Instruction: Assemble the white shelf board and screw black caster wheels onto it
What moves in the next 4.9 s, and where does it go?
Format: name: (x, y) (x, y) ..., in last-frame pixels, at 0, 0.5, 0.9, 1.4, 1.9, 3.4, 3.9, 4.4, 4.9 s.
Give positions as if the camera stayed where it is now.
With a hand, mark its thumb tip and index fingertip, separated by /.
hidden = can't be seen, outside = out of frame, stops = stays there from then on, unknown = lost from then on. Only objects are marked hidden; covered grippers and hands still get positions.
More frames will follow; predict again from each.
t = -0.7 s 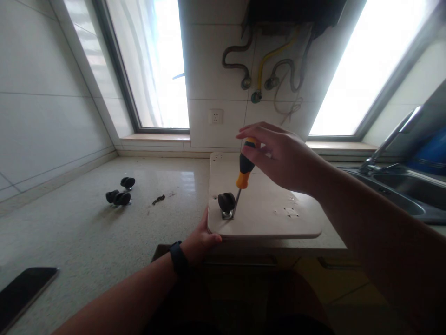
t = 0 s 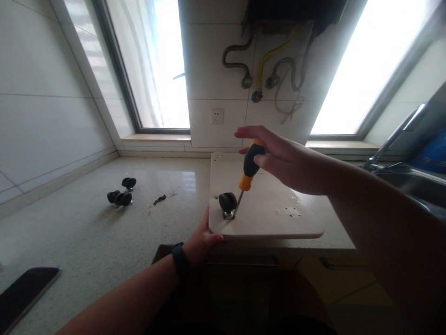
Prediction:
orange and black screwdriver: (247, 177) (245, 176) (245, 178) (246, 177) (243, 180) (252, 172) (281, 181) (287, 195) (289, 197)
left hand: (225, 235)/(223, 203) (224, 236)/(224, 202) (224, 236)/(223, 202) (224, 236)/(222, 203) (225, 235)/(223, 202) (225, 231)/(223, 202) (217, 211)/(225, 202) (220, 212)/(227, 199) (203, 198)/(209, 194)
right hand: (250, 157)/(234, 138) (236, 161)/(231, 145) (234, 159)/(240, 152) (247, 164)/(234, 142) (252, 177)/(230, 141) (247, 150)/(256, 140) (300, 162)/(299, 167) (314, 181)/(306, 186) (314, 184)/(306, 188)

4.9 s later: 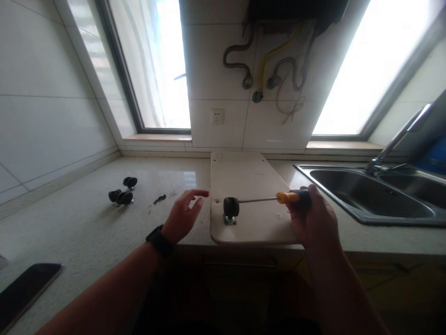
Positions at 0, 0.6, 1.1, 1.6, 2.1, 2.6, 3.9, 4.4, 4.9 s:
orange and black screwdriver: (287, 197) (291, 196) (292, 200) (293, 203) (292, 203) (285, 204) (281, 205) (282, 205) (284, 207)
small dark screw: hidden hidden (155, 201) (153, 197) (195, 187) (231, 222) (228, 220) (227, 217) (226, 217)
left hand: (202, 198)/(208, 193) (149, 198)/(150, 197) (156, 202)/(153, 203) (154, 198)/(154, 198) (193, 191)/(195, 188) (227, 226)/(230, 204) (225, 222)/(233, 205) (222, 220)/(231, 207) (221, 220)/(229, 203)
right hand: (312, 185)/(305, 189) (311, 184)/(306, 187) (310, 185)/(308, 188) (309, 187)/(309, 189) (308, 187)/(308, 188) (307, 187)/(301, 191) (304, 187)/(301, 190) (306, 193)/(308, 188) (309, 200)/(314, 190)

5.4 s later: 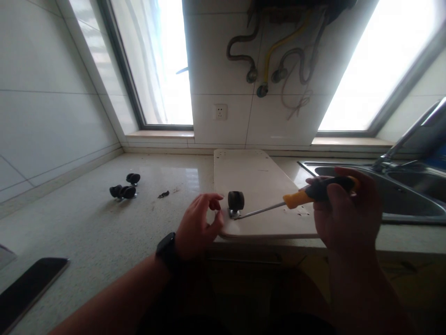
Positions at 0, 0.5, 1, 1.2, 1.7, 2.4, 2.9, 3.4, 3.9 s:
orange and black screwdriver: (300, 197) (270, 180) (261, 182) (258, 181) (243, 173) (245, 174) (240, 172) (245, 176) (243, 172)
small dark screw: (235, 219) (229, 212) (228, 212) (228, 213) (228, 215) (229, 218) hidden hidden hidden
left hand: (220, 213)/(222, 201) (214, 206)/(218, 211) (214, 206)/(217, 210) (214, 206)/(218, 210) (214, 207)/(218, 209) (225, 205)/(231, 201) (245, 195)/(238, 198) (248, 198)/(241, 195) (245, 195)/(245, 192)
right hand: (325, 182)/(337, 170) (283, 162)/(297, 138) (268, 166)/(280, 139) (263, 167)/(274, 137) (250, 162)/(243, 120) (233, 155)/(254, 141) (239, 145)/(234, 130) (225, 154)/(252, 142) (234, 159)/(238, 138)

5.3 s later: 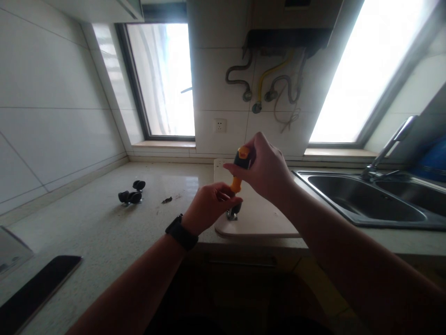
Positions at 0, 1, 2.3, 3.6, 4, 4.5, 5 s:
right hand: (224, 168)/(245, 152) (238, 165)/(228, 146) (235, 160)/(235, 152) (225, 166)/(247, 156) (234, 168)/(228, 151) (227, 166)/(241, 154) (233, 165)/(229, 147)

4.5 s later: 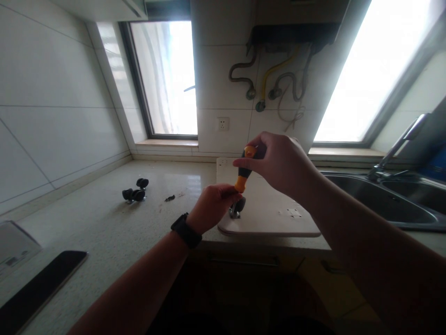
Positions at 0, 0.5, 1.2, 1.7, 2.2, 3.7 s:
orange and black screwdriver: (242, 180) (239, 177) (266, 166) (321, 222) (343, 286) (327, 248)
black caster wheel: (238, 206) (238, 206) (238, 206) (242, 208) (240, 209) (281, 217)
left hand: (242, 196)/(245, 195) (240, 195)/(242, 192) (226, 187)/(234, 195) (234, 193)/(244, 202) (222, 193)/(225, 198) (226, 201)/(227, 207)
right hand: (232, 163)/(246, 151) (238, 163)/(234, 144) (274, 144)/(276, 123) (331, 193)/(322, 181) (319, 232)/(322, 251) (324, 208)/(326, 220)

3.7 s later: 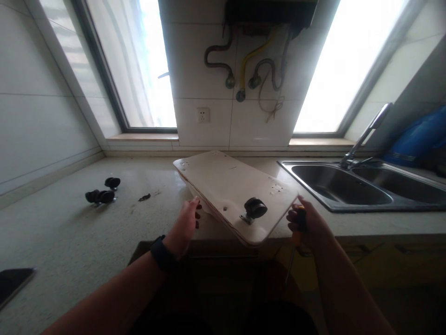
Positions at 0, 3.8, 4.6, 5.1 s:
orange and black screwdriver: (298, 236) hidden (304, 254) (295, 232)
small dark screw: hidden (216, 241) (220, 243) (230, 229)
left hand: (198, 197)/(201, 203) (217, 246)/(226, 228) (217, 245)/(230, 233) (222, 250)/(227, 228)

